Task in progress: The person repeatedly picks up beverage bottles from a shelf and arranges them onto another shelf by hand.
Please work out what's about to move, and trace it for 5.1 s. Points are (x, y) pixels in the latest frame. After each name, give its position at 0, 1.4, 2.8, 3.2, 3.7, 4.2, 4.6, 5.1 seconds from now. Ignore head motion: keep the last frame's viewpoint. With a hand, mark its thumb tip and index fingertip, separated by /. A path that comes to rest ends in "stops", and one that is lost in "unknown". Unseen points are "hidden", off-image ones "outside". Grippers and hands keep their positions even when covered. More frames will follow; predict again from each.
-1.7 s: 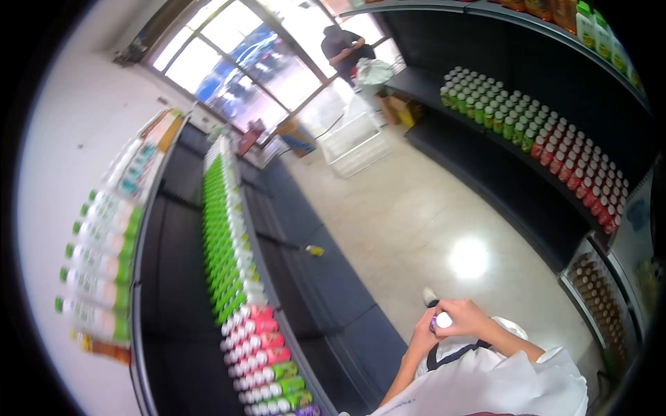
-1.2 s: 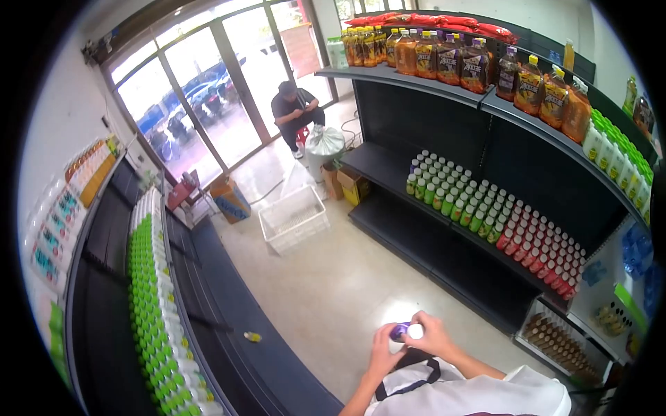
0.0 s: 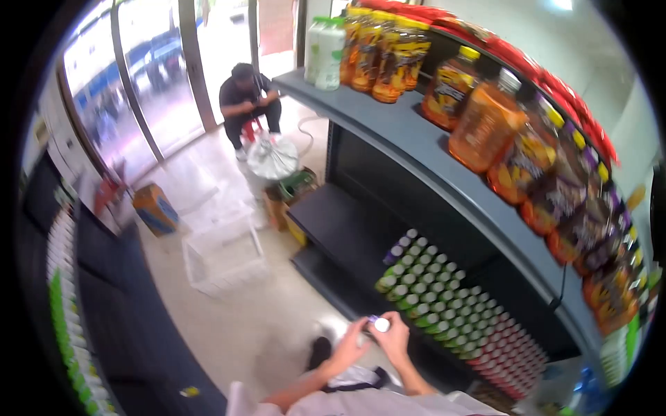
purple drink bottle with white cap: (378, 324) (385, 263) hidden hidden hidden hidden hidden hidden
left hand: (369, 342)/(366, 319) (372, 282)/(370, 273) outside unknown
right hand: (370, 324)/(384, 320) (386, 265)/(389, 256) outside unknown

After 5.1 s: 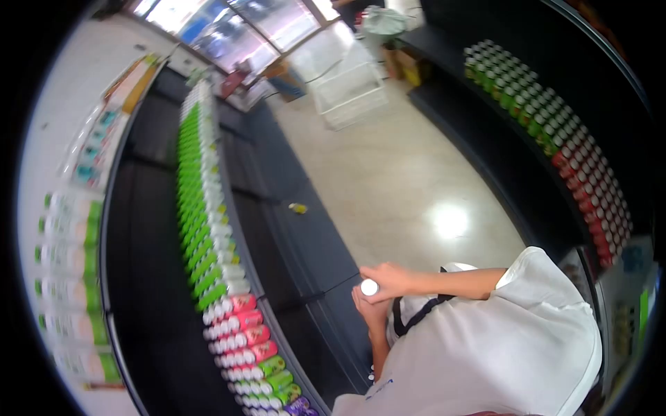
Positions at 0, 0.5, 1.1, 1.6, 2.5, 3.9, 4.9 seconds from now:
purple drink bottle with white cap: (368, 289) (400, 188) (435, 120) (454, 71) (465, 63) hidden hidden
left hand: (390, 287)/(370, 285) (403, 195)/(391, 178) (424, 121)/(421, 107) (448, 73)/(443, 63) (460, 64)/(462, 63) (445, 217)/(446, 222) (484, 325)/(482, 324)
right hand: (364, 295)/(369, 279) (382, 180)/(393, 169) (425, 106)/(436, 105) (447, 60)/(456, 59) (455, 55)/(463, 54) (469, 127)/(473, 131) (409, 328)/(401, 326)

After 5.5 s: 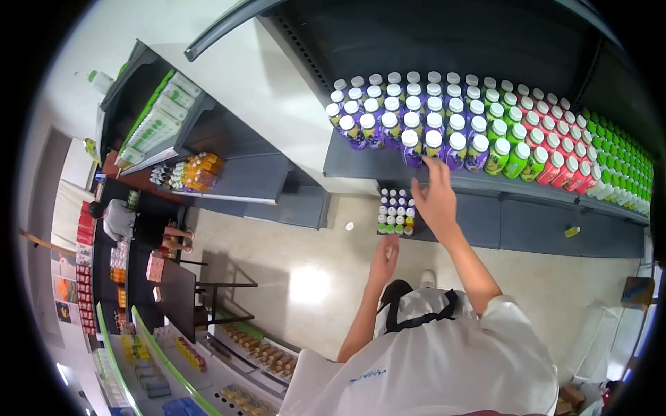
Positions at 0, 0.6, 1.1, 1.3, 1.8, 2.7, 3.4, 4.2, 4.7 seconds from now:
purple drink bottle with white cap: (411, 149) (399, 177) (465, 330) (485, 372) (492, 407) outside outside stops
left hand: (398, 247)/(397, 238) (405, 201)/(389, 172) (453, 329)/(470, 324) (476, 363)/(490, 369) (484, 399)/(495, 405) outside outside outside (558, 411)/(557, 410)
right hand: (416, 182)/(427, 159) (389, 192)/(402, 175) (468, 334)/(474, 338) (486, 378)/(488, 381) (495, 406)/(491, 412) outside outside outside outside

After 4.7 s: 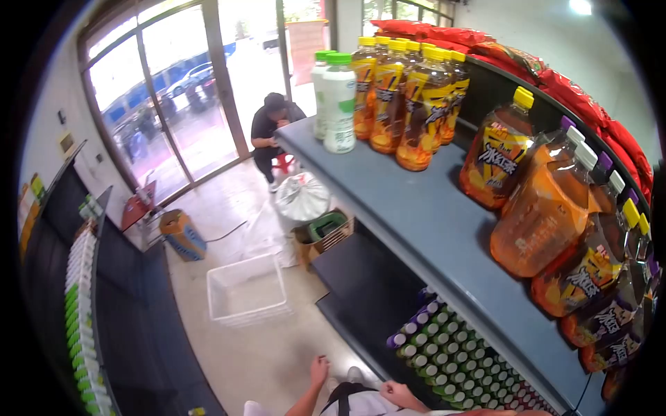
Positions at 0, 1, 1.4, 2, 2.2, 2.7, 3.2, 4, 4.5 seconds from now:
left hand: (323, 357)/(324, 354) outside unknown
right hand: (380, 391)/(381, 386) outside outside unknown

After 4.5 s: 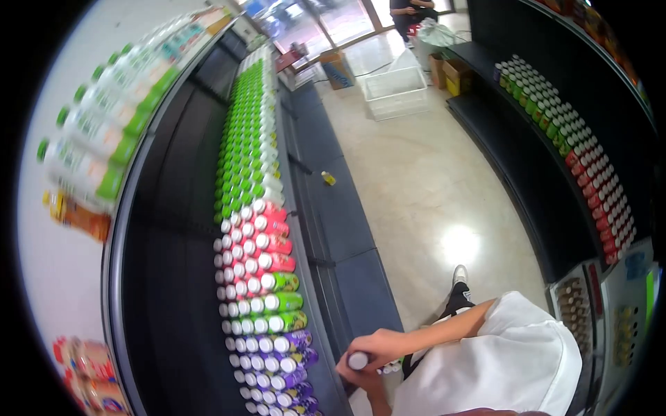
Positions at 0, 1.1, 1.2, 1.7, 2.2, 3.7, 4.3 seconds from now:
purple drink bottle with white cap: (358, 362) (467, 141) (466, 122) (480, 83) (493, 50) (500, 47) hidden
left hand: (370, 354)/(348, 355) (466, 148)/(465, 132) (465, 128)/(463, 114) (475, 86)/(473, 77) (490, 53)/(488, 48) (415, 102)/(413, 107) (484, 196)/(483, 202)
right hand: (365, 371)/(352, 355) (465, 130)/(472, 128) (463, 115)/(473, 114) (478, 81)/(484, 82) (493, 52)/(499, 53) (474, 76)/(473, 79) (495, 125)/(500, 127)

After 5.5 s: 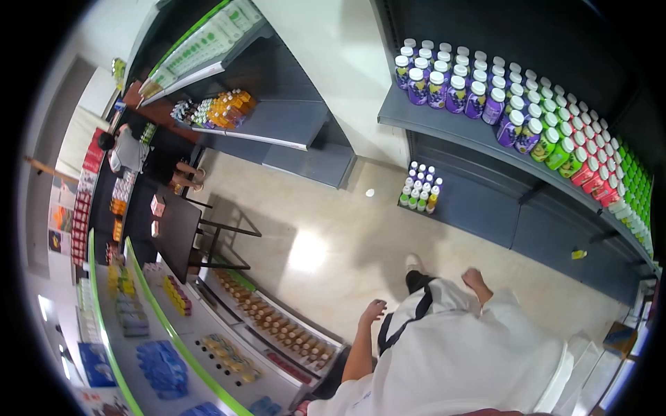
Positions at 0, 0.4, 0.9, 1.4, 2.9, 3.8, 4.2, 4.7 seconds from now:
purple drink bottle with white cap: (417, 87) (417, 87) (422, 86) (415, 150) (523, 370) (553, 393) outside outside
left hand: (382, 302)/(383, 303) (373, 177)/(375, 175) (386, 103)/(390, 95) (420, 145)/(429, 129) (524, 371)/(536, 379) (553, 403)/(560, 402) outside outside
right hand: (462, 278)/(464, 279) (410, 115)/(414, 105) (404, 72)/(413, 59) (406, 133)/(420, 133) (540, 383)/(534, 393) (562, 407)/(555, 412) outside outside

